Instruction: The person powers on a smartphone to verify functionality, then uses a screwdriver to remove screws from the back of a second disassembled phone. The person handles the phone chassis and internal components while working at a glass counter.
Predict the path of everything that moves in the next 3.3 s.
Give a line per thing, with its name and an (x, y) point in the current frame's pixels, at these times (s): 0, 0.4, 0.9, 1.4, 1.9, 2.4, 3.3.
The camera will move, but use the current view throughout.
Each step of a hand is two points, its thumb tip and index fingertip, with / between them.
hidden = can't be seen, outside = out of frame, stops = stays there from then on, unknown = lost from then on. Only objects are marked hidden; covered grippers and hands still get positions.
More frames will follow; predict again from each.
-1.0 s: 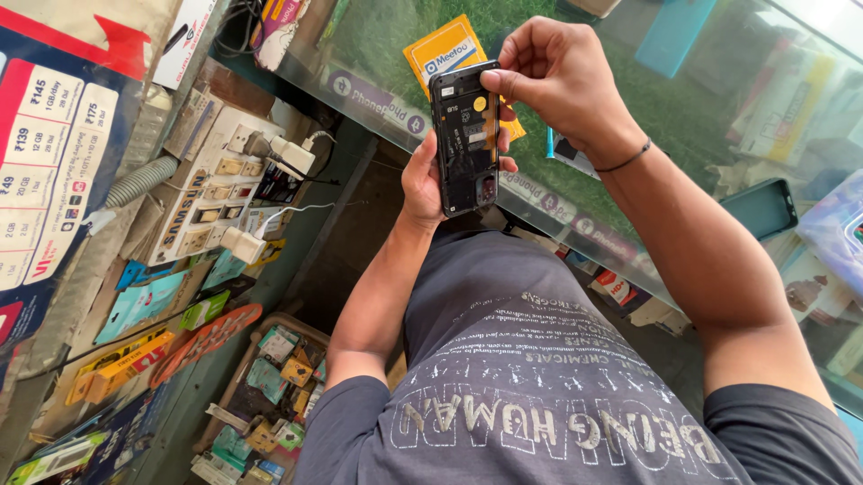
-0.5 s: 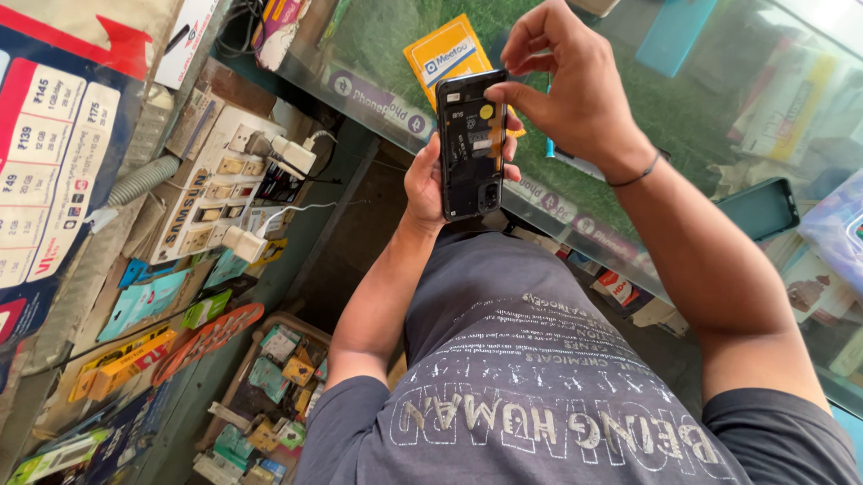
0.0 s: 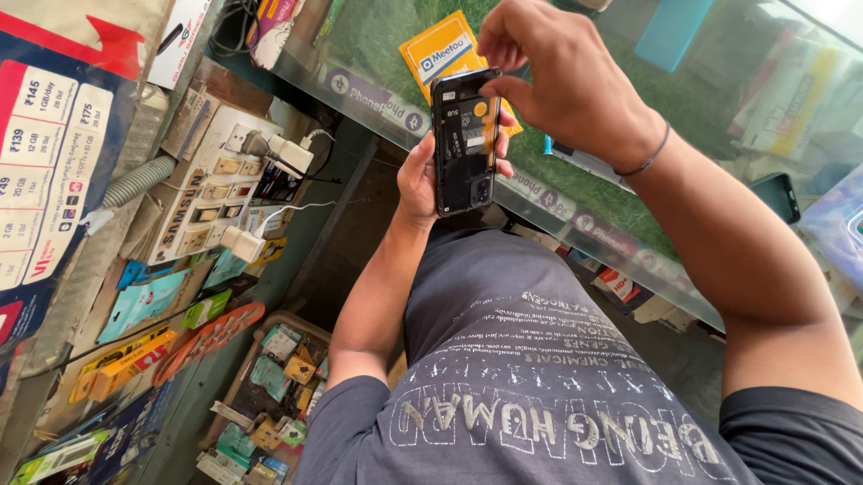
black smartphone with exposed internals: (465, 141) (469, 149) (469, 134) (469, 131) (465, 121) stops
left hand: (422, 135)/(494, 103) (425, 141)/(499, 113) (428, 120)/(489, 90) (421, 105)/(474, 93) (412, 100)/(469, 85) (409, 107)/(478, 85) (409, 105)/(466, 84)
right hand: (485, 91)/(497, 50) (494, 95)/(498, 51) (488, 72)/(509, 24) (486, 74)/(512, 34) (471, 100)/(502, 46) (476, 90)/(508, 26) (477, 92)/(502, 35)

